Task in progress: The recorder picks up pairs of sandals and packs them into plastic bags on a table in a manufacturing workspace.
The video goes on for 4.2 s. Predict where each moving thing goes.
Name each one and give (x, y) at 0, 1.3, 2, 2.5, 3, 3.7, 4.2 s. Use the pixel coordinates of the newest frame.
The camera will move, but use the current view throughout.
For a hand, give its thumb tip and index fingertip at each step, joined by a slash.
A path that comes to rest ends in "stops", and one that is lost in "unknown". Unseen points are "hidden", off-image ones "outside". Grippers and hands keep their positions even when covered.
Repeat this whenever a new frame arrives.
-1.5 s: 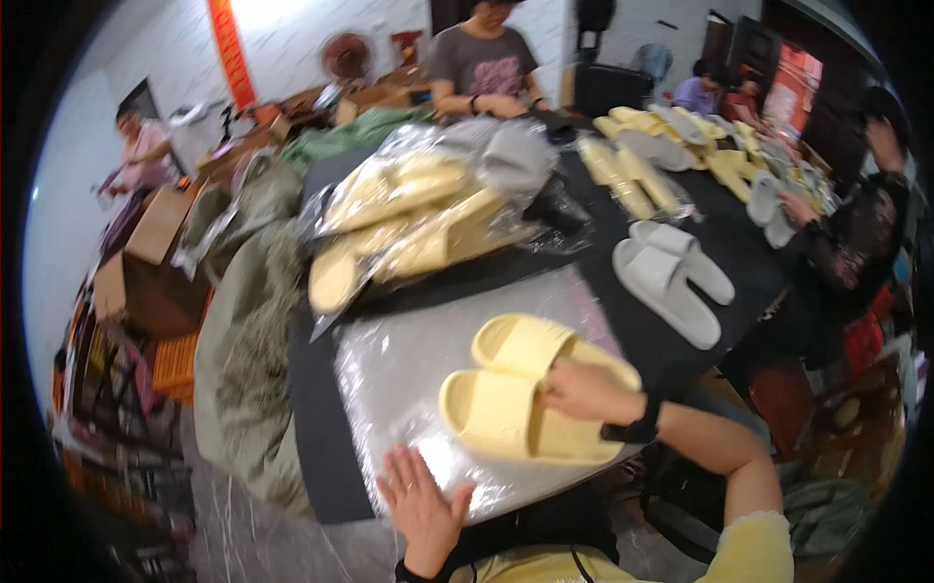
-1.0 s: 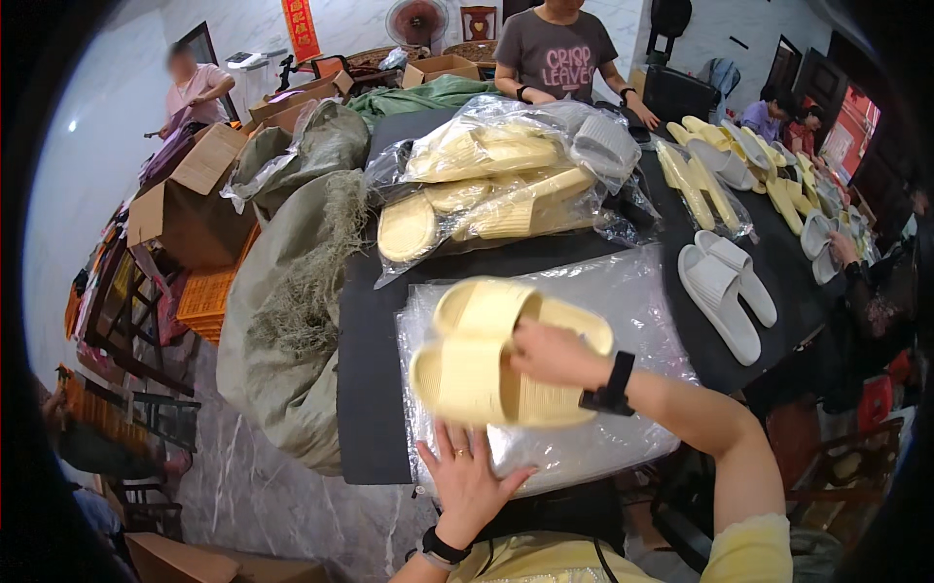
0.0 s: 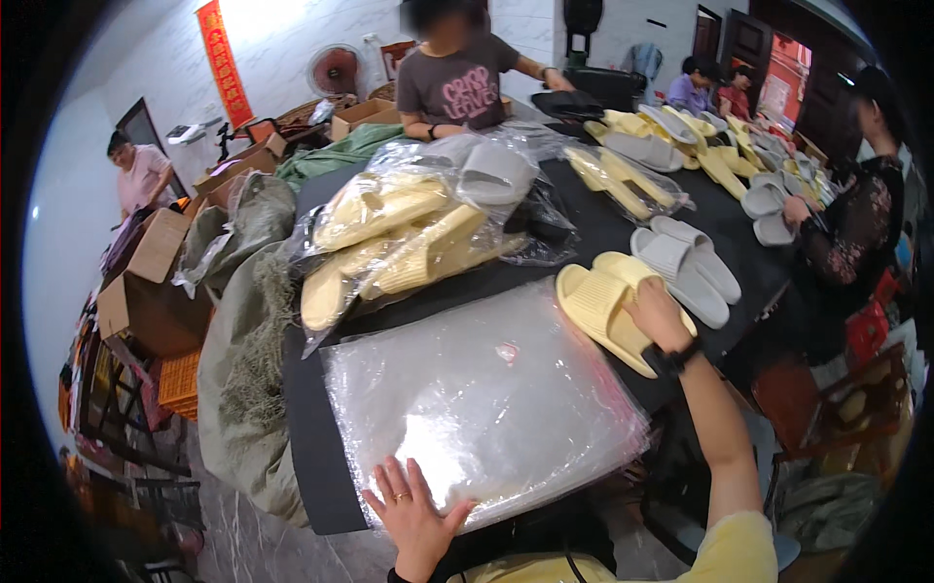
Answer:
pair of gray sandals: (487, 166) (487, 166) (475, 171) (482, 270) (487, 417) (470, 426) (468, 418)
clear plastic bag: (485, 169) (485, 169) (473, 172) (489, 271) (497, 413) (472, 426) (472, 421)
left hand: (470, 502)/(402, 462) (470, 189)/(472, 208) (411, 195)/(409, 183) (351, 316)/(362, 313) (366, 486)/(374, 459) (414, 490)/(381, 460) (427, 495)/(373, 460)
right hand: (626, 306)/(640, 290) (537, 382)/(507, 385) (524, 382)/(495, 388) (533, 378)/(503, 386) (553, 395)/(541, 371) (572, 339)/(539, 345) (566, 309)/(568, 302)

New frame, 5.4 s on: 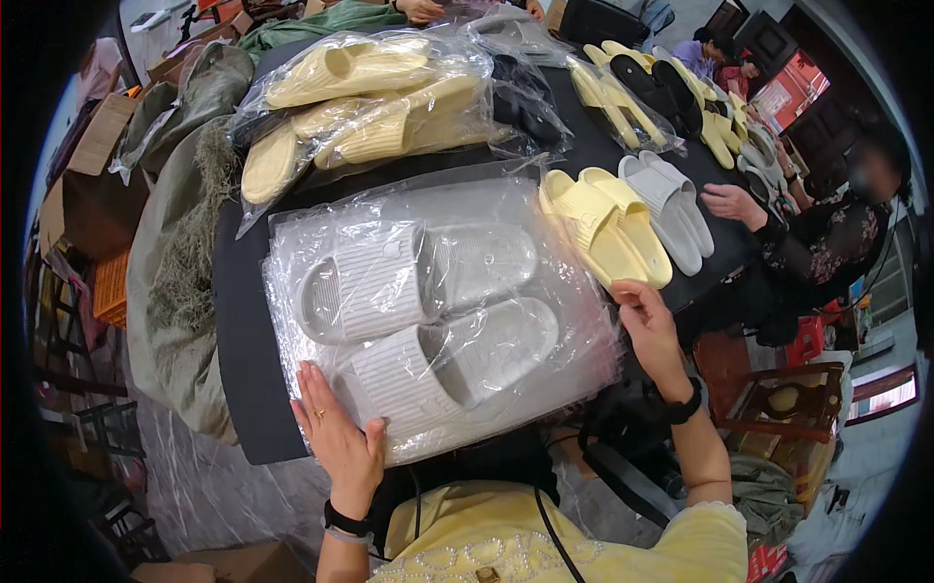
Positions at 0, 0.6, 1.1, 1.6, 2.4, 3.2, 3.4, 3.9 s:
pair of yellow sandals: (604, 229) (604, 229) (604, 229) (605, 228) (637, 200) (650, 201) stops
right hand: (617, 314)/(613, 290) (615, 376)/(609, 369) (546, 231)/(534, 216) (574, 221)/(571, 239) (626, 230)/(633, 221) (550, 333)/(546, 316) (555, 327)/(550, 312) (560, 325)/(548, 309)

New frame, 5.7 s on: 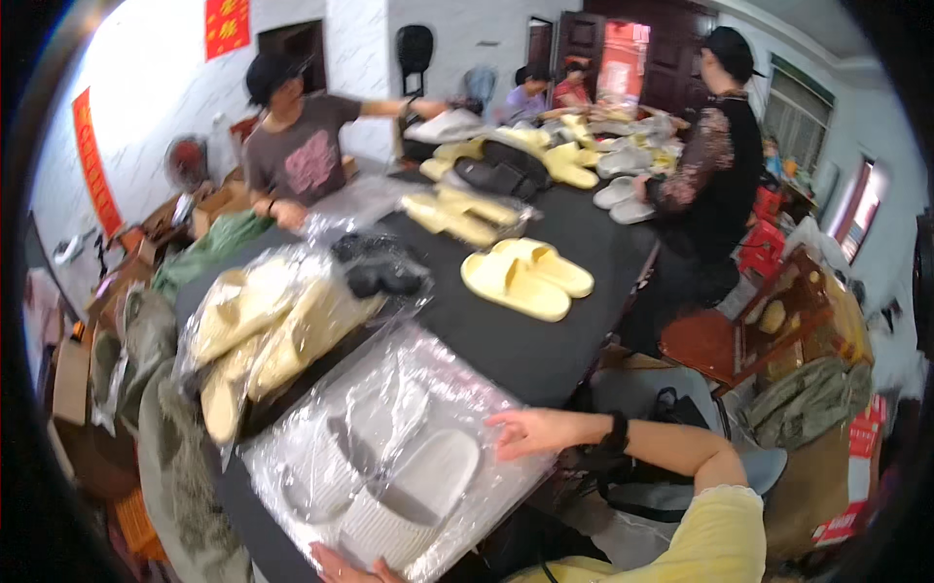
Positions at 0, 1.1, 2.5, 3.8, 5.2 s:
pair of gray sandals: (382, 474) (381, 474) (386, 393) (514, 306) (516, 307)
left hand: (382, 555)/(323, 549) (398, 551)/(332, 542) (419, 541)/(342, 526) (394, 545)/(332, 532) (278, 540)/(239, 506)
right hand: (499, 458)/(485, 433) (428, 482)/(389, 465) (390, 383)/(387, 371) (509, 300)/(515, 295) (406, 454)/(399, 432)

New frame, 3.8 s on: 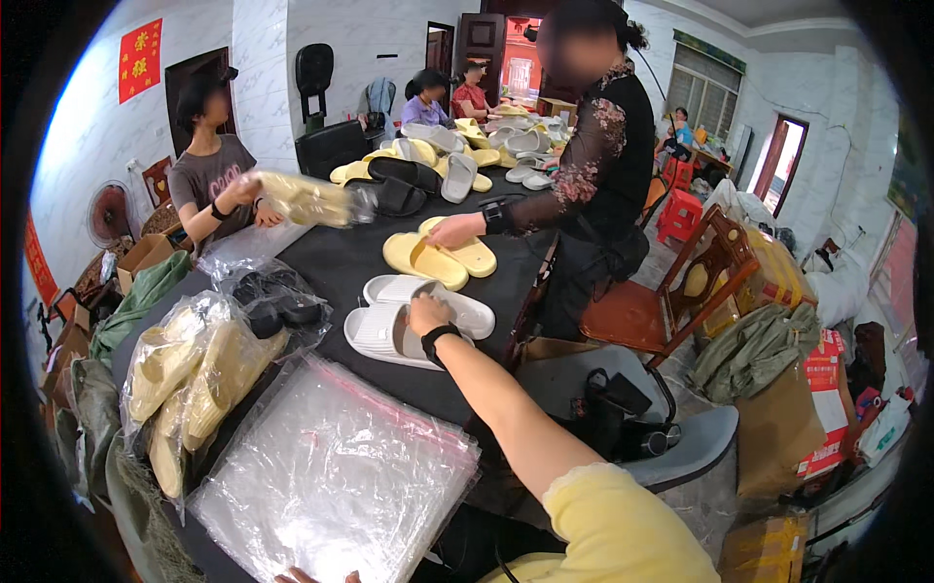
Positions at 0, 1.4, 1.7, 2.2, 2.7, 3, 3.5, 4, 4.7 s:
pair of yellow sandals: (165, 357) (165, 357) (165, 357) (177, 350) (192, 358) (278, 486) (282, 481) (297, 504) (302, 505)
clear plastic bag: (165, 354) (165, 354) (165, 354) (175, 346) (201, 346) (286, 480) (293, 489) (313, 504) (328, 499)
left hand: (351, 575)/(292, 572) outside/(202, 559) (146, 443)/(121, 433) (137, 409)/(141, 412) (132, 435)/(139, 426) (279, 582)/(270, 570) outside/(268, 579) outside (358, 575)/(295, 569)
right hand: (410, 316)/(415, 310) (336, 486)/(326, 465) (336, 485)/(325, 463) (337, 494)/(324, 470) (335, 484)/(323, 464) (346, 509)/(323, 495) (348, 485)/(321, 475) (387, 414)/(359, 404) (370, 394)/(338, 374)

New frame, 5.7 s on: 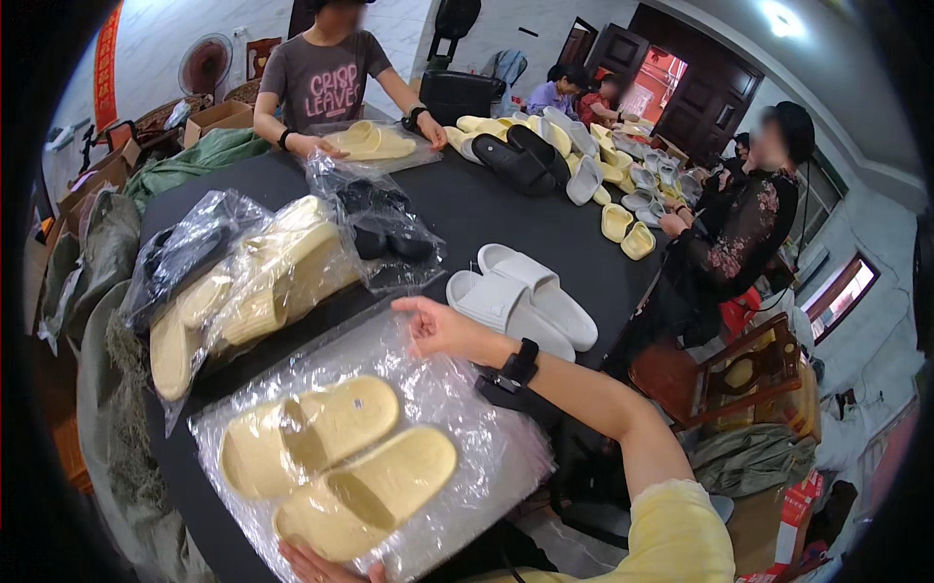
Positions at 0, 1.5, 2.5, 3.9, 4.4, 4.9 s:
pair of yellow sandals: (339, 466) (339, 466) (339, 466) (350, 453) (586, 302) (323, 451)
left hand: (383, 559)/(296, 540) (383, 555)/(300, 539) (373, 549)/(293, 536) (398, 553)/(303, 539) (404, 544)/(305, 522) (404, 538)/(314, 523)
right hand: (408, 348)/(394, 314) (513, 394)/(508, 376) (518, 422)/(521, 408) (377, 444)/(361, 438) (605, 289)/(596, 265) (336, 449)/(323, 439)

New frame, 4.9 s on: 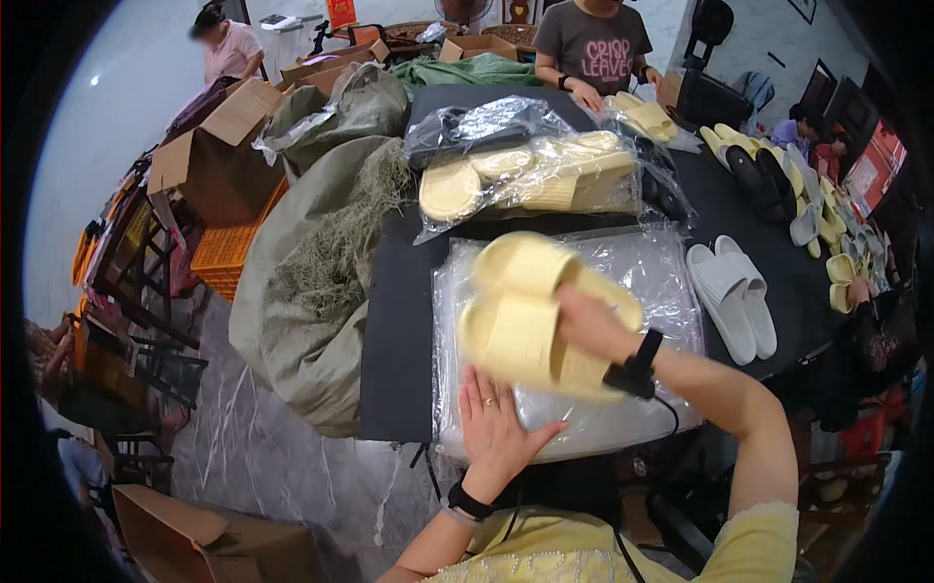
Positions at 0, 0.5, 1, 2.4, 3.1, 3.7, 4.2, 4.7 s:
pair of yellow sandals: (547, 316) (586, 395) (706, 302) stops
gray-green woven sack with frayed edge: (314, 277) (314, 277) (314, 277) (346, 282) (319, 316) (325, 299) (328, 299) (306, 316)
left hand: (561, 420)/(500, 369) (540, 423)/(492, 366) (559, 418)/(492, 362) (349, 314)/(348, 319) (357, 488)/(350, 469) (362, 323)/(351, 326) (281, 286)/(282, 280) (351, 310)/(343, 320)
right hand: (560, 319)/(552, 308) (610, 393)/(600, 383) (704, 294)/(707, 285) (632, 411)/(630, 404) (629, 412)/(626, 403) (631, 412)/(629, 405) (635, 412)/(633, 406) (630, 424)/(622, 418)

